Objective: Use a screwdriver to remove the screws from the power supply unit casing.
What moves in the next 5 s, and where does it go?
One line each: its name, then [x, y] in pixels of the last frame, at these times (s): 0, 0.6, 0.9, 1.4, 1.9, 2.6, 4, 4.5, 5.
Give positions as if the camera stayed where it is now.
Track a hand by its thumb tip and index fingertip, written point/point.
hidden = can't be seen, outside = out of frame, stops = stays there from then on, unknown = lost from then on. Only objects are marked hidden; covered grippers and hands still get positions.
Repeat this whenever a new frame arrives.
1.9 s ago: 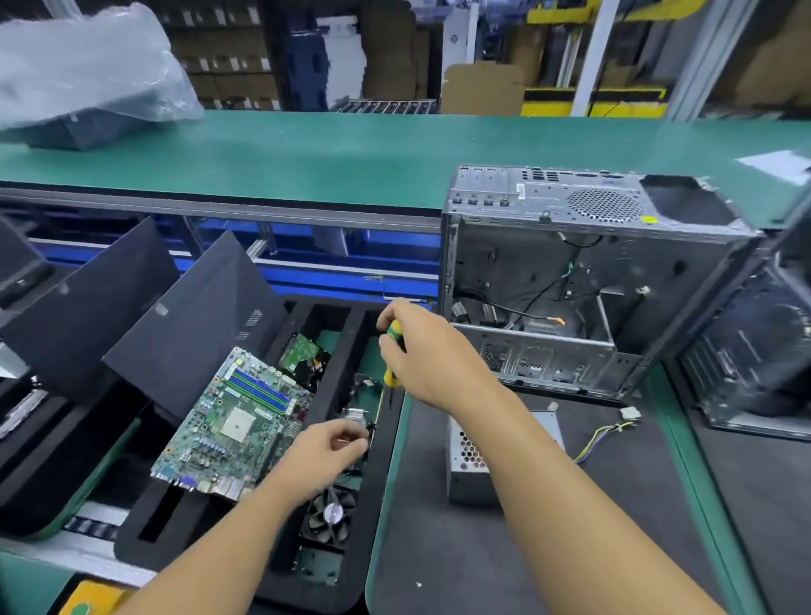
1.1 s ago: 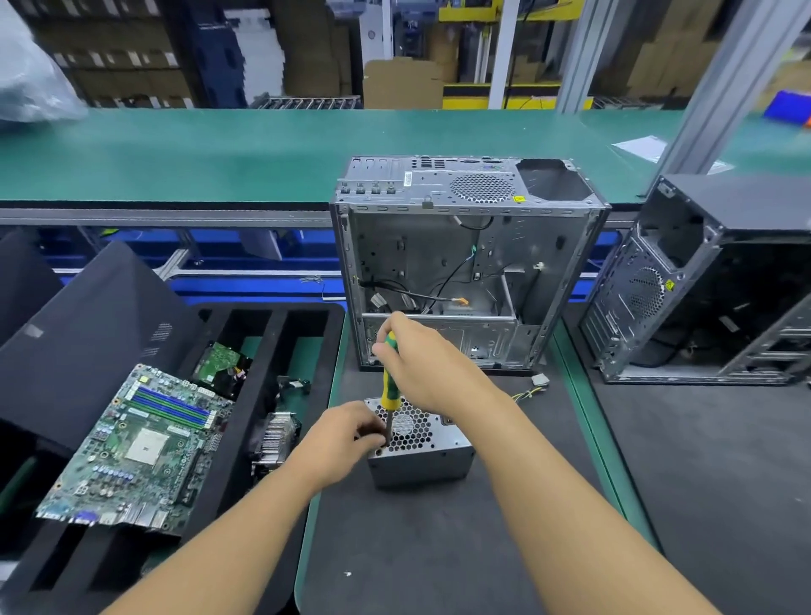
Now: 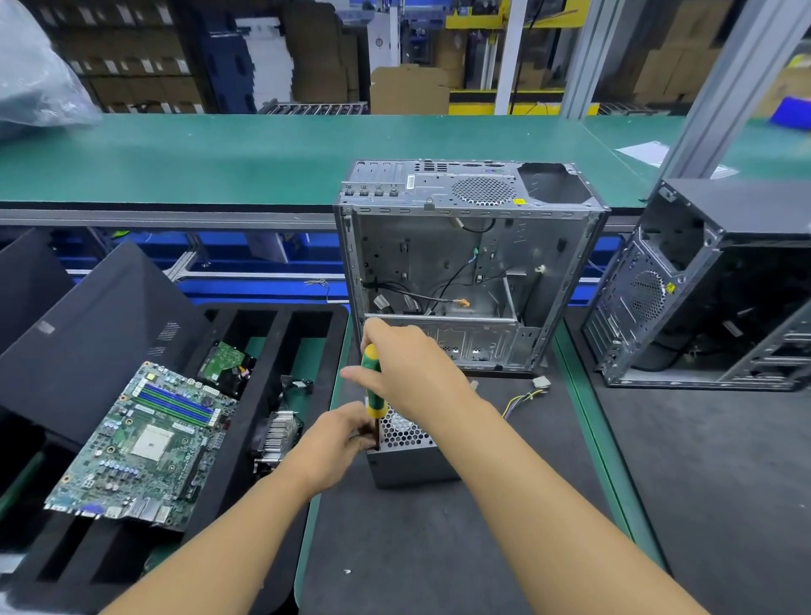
green and yellow screwdriver: [376, 404] [370, 424] [378, 426] [378, 422] [376, 418] [375, 418] [374, 407] [377, 415] [372, 409]
left hand: [367, 437]/[377, 436] [379, 456]/[380, 415] [395, 461]/[384, 410] [377, 454]/[362, 431] [380, 457]/[357, 417] [374, 462]/[360, 416] [379, 457]/[374, 401] [379, 454]/[364, 411] [378, 453]/[360, 412]
right hand: [343, 367]/[373, 354] [336, 381]/[374, 374] [363, 388]/[377, 388] [364, 389]/[370, 377] [359, 386]/[363, 367] [357, 387]/[333, 372] [334, 364]/[374, 349] [343, 371]/[353, 360] [357, 357]/[351, 347]

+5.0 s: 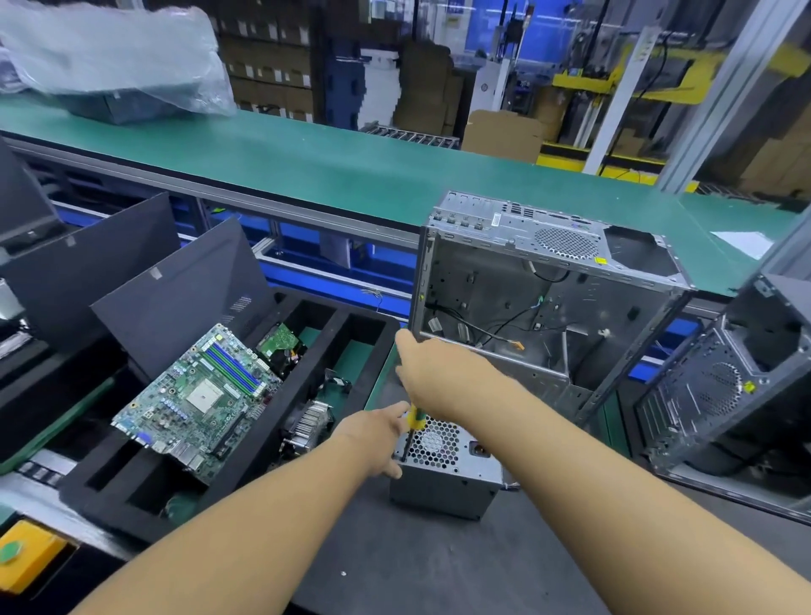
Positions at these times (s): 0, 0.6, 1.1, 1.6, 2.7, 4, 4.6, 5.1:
green and yellow screwdriver: [414, 420] [413, 427] [414, 425] [415, 426] [412, 433] [412, 431] [414, 432] [415, 438]
left hand: [403, 467]/[394, 423] [405, 460]/[384, 433] [405, 463]/[384, 432] [405, 460]/[384, 432] [401, 468]/[401, 466] [401, 464]/[402, 456] [406, 466]/[408, 462] [405, 467]/[399, 463]
right hand: [413, 368]/[409, 357] [402, 408]/[405, 378] [390, 369]/[408, 364] [399, 379]/[397, 365] [400, 374]/[405, 365] [390, 378]/[405, 371] [405, 378]/[398, 361] [403, 393]/[394, 364]

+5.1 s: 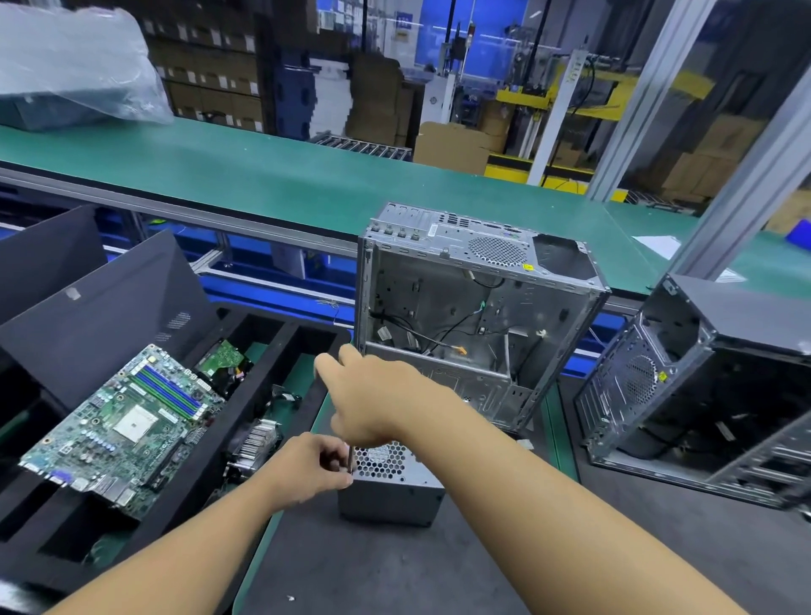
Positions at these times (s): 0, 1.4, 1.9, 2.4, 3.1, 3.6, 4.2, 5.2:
green and yellow screwdriver: [352, 450] [350, 446] [355, 415] [359, 417] [351, 432] [355, 429] [358, 434] [348, 435]
right hand: [339, 406]/[330, 377] [345, 399]/[343, 388] [349, 376]/[341, 372] [354, 380]/[349, 382] [344, 394]/[346, 397] [354, 392]/[353, 396] [357, 396]/[357, 400] [341, 402]/[333, 384]

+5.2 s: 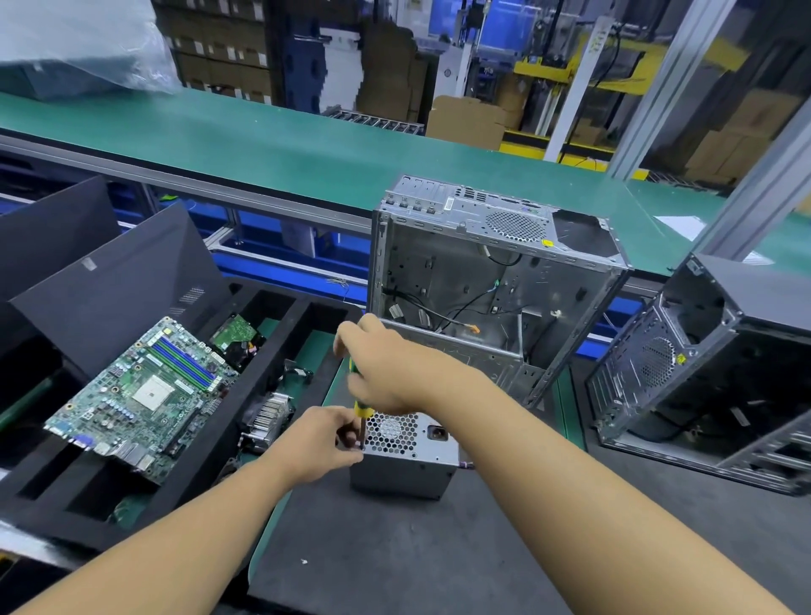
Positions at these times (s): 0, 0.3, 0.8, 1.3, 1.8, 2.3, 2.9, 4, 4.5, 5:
green and yellow screwdriver: [362, 408] [366, 410] [368, 413] [366, 412] [368, 367] [342, 356] [218, 346] [379, 354] [372, 365] [364, 365]
left hand: [359, 454]/[356, 446] [358, 454]/[353, 446] [356, 457]/[356, 449] [359, 450]/[354, 450] [352, 418]/[349, 416] [267, 407]/[270, 400] [208, 410]/[208, 409] [373, 407]/[374, 398] [371, 401]/[373, 400] [393, 412]/[375, 397]
right hand: [355, 375]/[348, 358] [343, 364]/[364, 367] [366, 378]/[359, 369] [369, 378]/[360, 375] [376, 330]/[365, 327] [338, 321]/[329, 315] [207, 310]/[206, 304] [384, 323]/[397, 325] [369, 332]/[400, 342] [358, 320]/[395, 343]

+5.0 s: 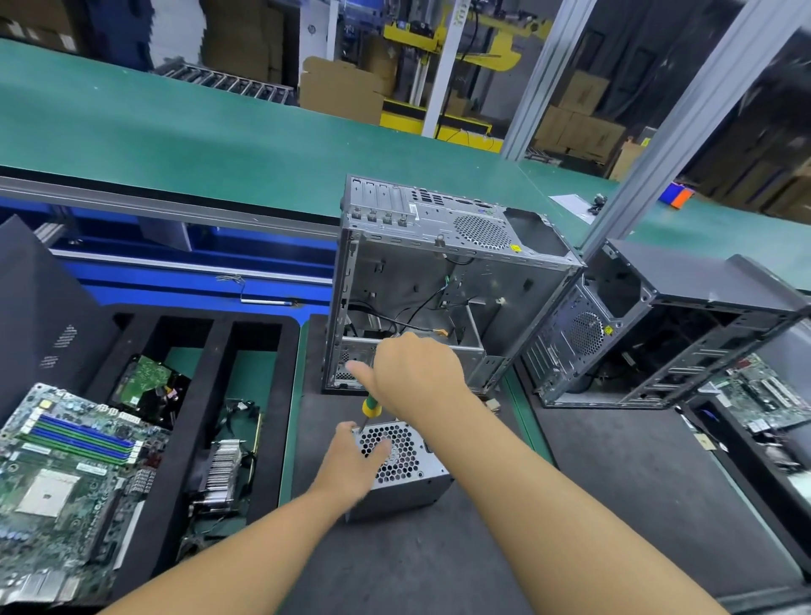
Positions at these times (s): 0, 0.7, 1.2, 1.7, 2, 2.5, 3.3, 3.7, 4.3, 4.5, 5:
left hand: [385, 437]/[355, 422] [390, 424]/[359, 446] [386, 423]/[359, 447] [384, 421]/[340, 433] [383, 415]/[344, 444] [384, 415]/[349, 447] [382, 412]/[347, 446] stops
right hand: [351, 357]/[401, 377] [357, 372]/[365, 368] [366, 362]/[385, 353] [354, 373]/[373, 358] [364, 384]/[364, 365] [374, 386]/[363, 368] [358, 371]/[353, 366] [357, 358]/[362, 353] [383, 376]/[362, 363] [342, 358]/[367, 348] [353, 358]/[363, 349]

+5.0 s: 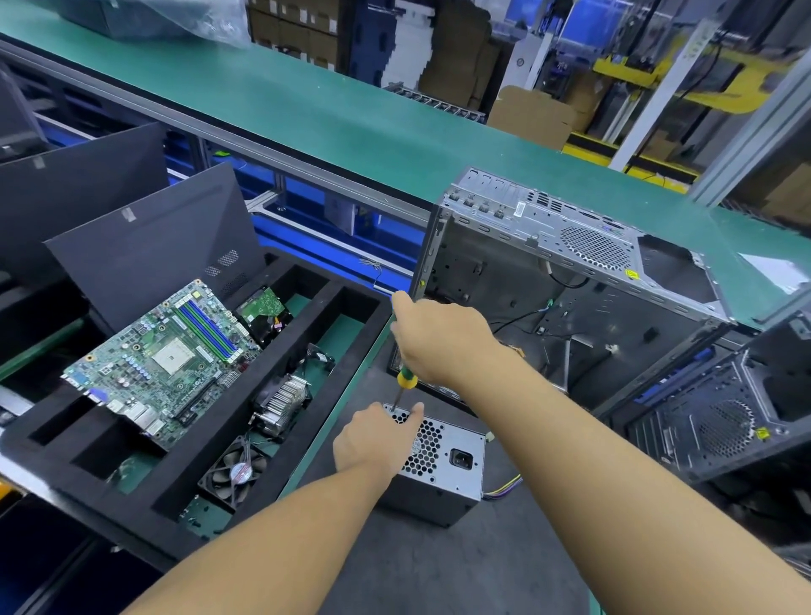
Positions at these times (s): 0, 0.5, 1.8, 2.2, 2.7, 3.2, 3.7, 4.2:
left hand: [417, 402]/[379, 418] [417, 401]/[382, 422] [421, 404]/[385, 414] [429, 419]/[396, 426] [425, 416]/[394, 426] [425, 415]/[396, 422] [426, 416]/[395, 422] [426, 417]/[392, 410]
right hand: [399, 326]/[411, 321] [409, 334]/[404, 324] [397, 332]/[401, 322] [407, 336]/[411, 322] [406, 353]/[404, 323] [404, 331]/[421, 320] [421, 323]/[432, 324] [430, 334]/[439, 334]

